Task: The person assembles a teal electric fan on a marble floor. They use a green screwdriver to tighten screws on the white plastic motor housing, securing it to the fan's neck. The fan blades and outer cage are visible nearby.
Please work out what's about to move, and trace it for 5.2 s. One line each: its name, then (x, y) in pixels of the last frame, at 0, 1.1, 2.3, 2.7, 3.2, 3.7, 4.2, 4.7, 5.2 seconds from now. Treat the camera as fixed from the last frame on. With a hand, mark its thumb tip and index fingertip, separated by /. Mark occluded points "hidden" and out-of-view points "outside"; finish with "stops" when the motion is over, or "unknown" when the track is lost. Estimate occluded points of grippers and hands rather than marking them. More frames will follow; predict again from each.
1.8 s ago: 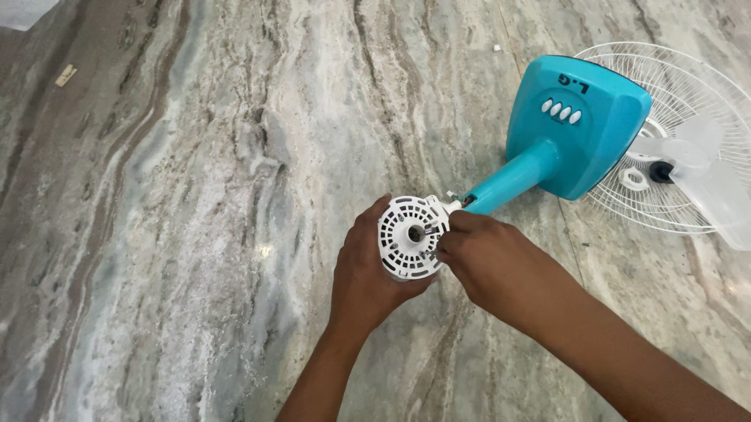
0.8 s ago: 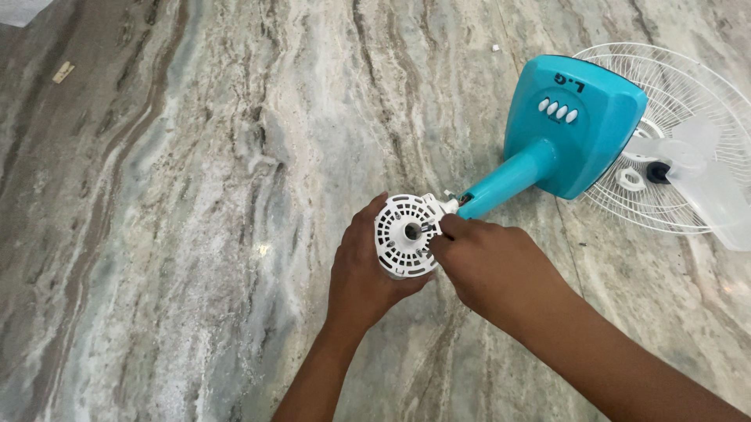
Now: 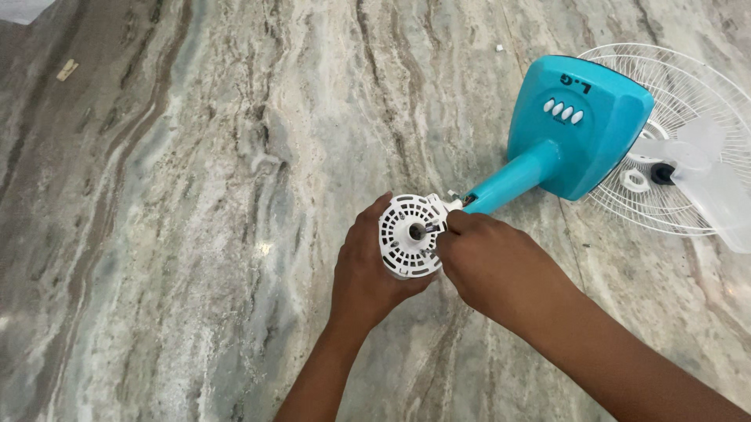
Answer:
green screwdriver: hidden (462, 273) (468, 275) (431, 265) (421, 271) (430, 273) (443, 266) (465, 271) (460, 270)
right hand: (456, 264)/(452, 259) (455, 280)/(450, 268) (444, 276)/(452, 258) (436, 267)/(424, 250) (431, 271)/(428, 251) (432, 269)/(427, 251) (434, 268)/(439, 244) (456, 275)/(455, 264) (450, 269)/(450, 261)

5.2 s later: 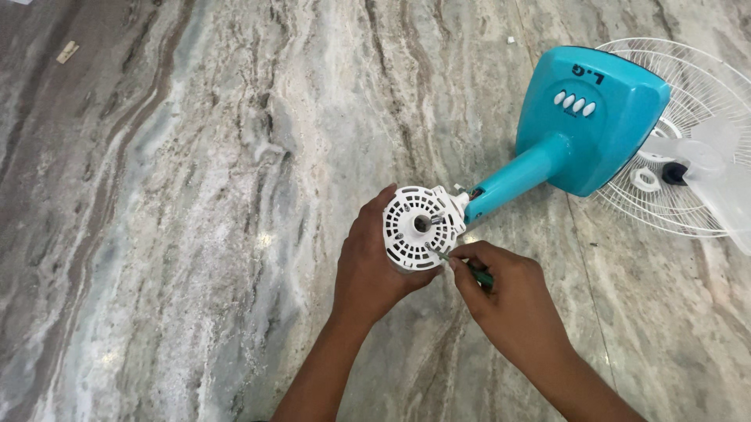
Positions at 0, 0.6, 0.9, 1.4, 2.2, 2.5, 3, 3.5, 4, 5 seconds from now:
green screwdriver: (465, 267) (448, 265) (447, 264) (447, 265) (445, 264) (448, 257) (458, 254) (453, 252) (456, 260) (619, 260)
left hand: (440, 273)/(393, 188) (445, 267)/(390, 188) (442, 267)/(389, 188) (442, 266)/(389, 188) (441, 266)/(387, 191) (437, 269)/(390, 189) (442, 266)/(389, 189) (443, 264)/(387, 190) (439, 265)/(385, 188) (431, 264)/(374, 184)
right hand: (454, 266)/(454, 258) (453, 274)/(448, 267) (455, 273)/(448, 263) (454, 273)/(445, 264) (453, 269)/(443, 264) (455, 263)/(446, 258) (436, 264)/(440, 239) (434, 256)/(444, 254) (437, 265)/(438, 251) (595, 258)/(601, 255)

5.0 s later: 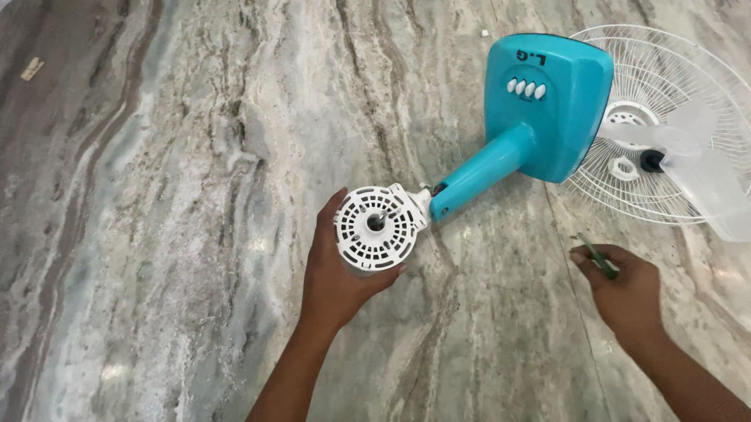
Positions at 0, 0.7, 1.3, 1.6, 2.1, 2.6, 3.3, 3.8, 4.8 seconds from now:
teal table fan body with white motor housing: (506, 152) (517, 145) (518, 147) (519, 146) (522, 150) (531, 162) (514, 168) (516, 164) (513, 159)
green screwdriver: (598, 258) (596, 236) (592, 234) (569, 240) (574, 236) (568, 227) (508, 244) (469, 241) (483, 258)
left hand: (402, 271)/(342, 193) (394, 275)/(333, 204) (395, 279)/(335, 206) (395, 279)/(333, 207) (394, 277)/(333, 204) (393, 275)/(330, 204) (393, 271)/(331, 199) (400, 279)/(342, 194) (400, 269)/(335, 190)
right hand: (575, 257)/(581, 254) (582, 239)/(584, 233) (577, 237)/(580, 224) (571, 247)/(557, 227) (579, 248)/(570, 230) (568, 238)/(566, 225) (493, 249)/(482, 247) (483, 251)/(460, 241) (481, 263)/(468, 248)

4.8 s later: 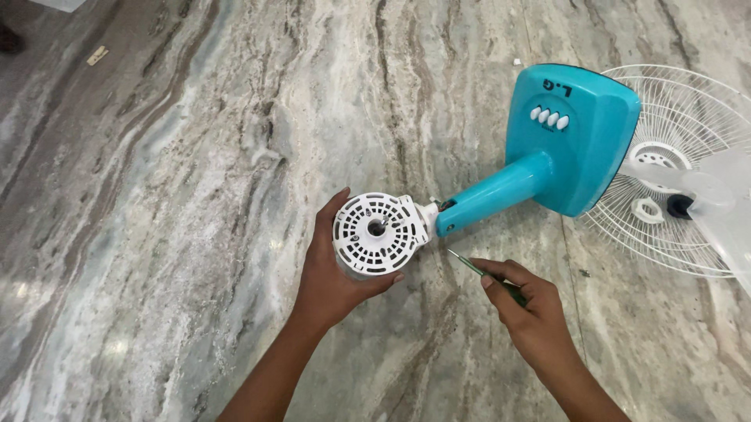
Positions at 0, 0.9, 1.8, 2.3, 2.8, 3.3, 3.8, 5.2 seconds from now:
teal table fan body with white motor housing: (522, 178) (516, 168) (497, 174) (498, 177) (496, 180) (483, 184) stops
green screwdriver: (488, 277) (436, 197) (374, 217) (371, 223) (371, 222) (361, 216) (355, 207) (351, 211)
left hand: (400, 277)/(346, 191) (408, 279)/(346, 185) (407, 280)/(349, 185) (409, 281)/(351, 185) (410, 280)/(349, 183) (346, 230)/(360, 203) (355, 230)/(361, 215) (357, 230)/(362, 208)
right hand: (485, 281)/(474, 265) (430, 200)/(433, 192) (374, 234)/(367, 221) (372, 234)/(371, 225) (372, 235)/(361, 218) (355, 232)/(357, 202) (357, 218)/(337, 189) (352, 211)/(338, 188)

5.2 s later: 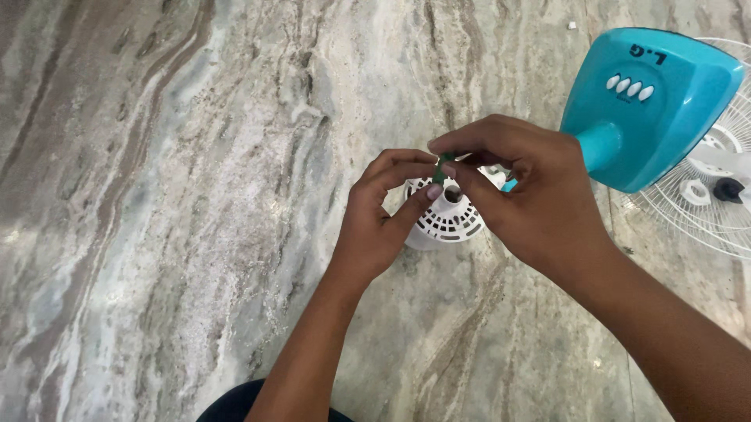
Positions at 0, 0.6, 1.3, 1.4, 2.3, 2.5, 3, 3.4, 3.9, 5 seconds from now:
green screwdriver: (440, 172) (442, 172) (413, 158) (401, 151) (400, 145) (397, 143) (396, 140) (425, 153) (463, 177) (451, 186)
left hand: (437, 193)/(443, 171) (432, 189)/(439, 171) (420, 175)/(416, 166) (410, 166)/(405, 162) (407, 164)/(400, 164) (405, 163)/(398, 162) (399, 159)/(393, 159) (421, 175)/(420, 167) (463, 260)/(426, 151) (462, 259)/(432, 160)
right hand: (452, 172)/(440, 146) (448, 169)/(438, 148) (455, 183)/(441, 144) (445, 204)/(439, 179) (425, 208)/(434, 195) (422, 199)/(434, 192) (425, 207)/(433, 192) (438, 150)/(437, 143) (479, 165)/(476, 146) (456, 179)/(461, 157)

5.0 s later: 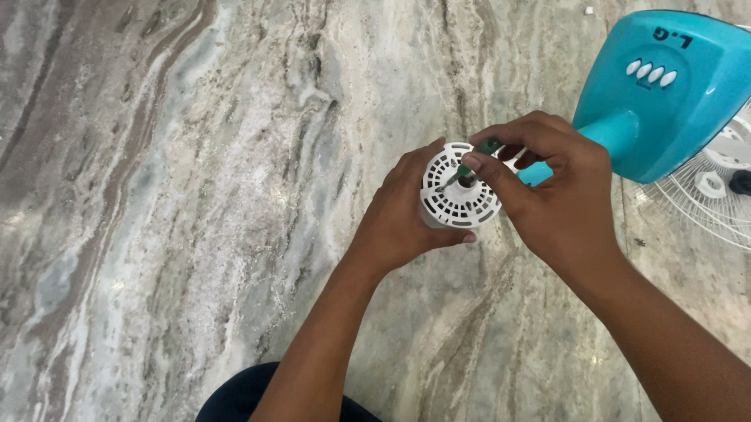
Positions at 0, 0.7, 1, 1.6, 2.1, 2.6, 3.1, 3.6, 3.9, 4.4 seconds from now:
green screwdriver: (466, 168) (470, 159) (468, 167) (468, 168) (471, 161) (478, 166) (488, 214) (491, 219) (489, 213) (472, 204)
left hand: (474, 244)/(445, 143) (448, 208)/(444, 183) (450, 208)/(444, 184) (450, 199)/(444, 185) (445, 196)/(444, 182) (440, 194)/(438, 186) (433, 185)/(430, 178) (426, 185)/(432, 164) (427, 185)/(435, 168) (430, 186)/(437, 174)
right hand: (471, 161)/(477, 138) (484, 156)/(491, 122) (480, 150)/(490, 134) (483, 146)/(490, 130) (496, 151)/(492, 128) (494, 163)/(492, 135) (486, 228)/(484, 205) (481, 224)/(475, 209) (488, 219)/(481, 204) (490, 214)/(475, 203)

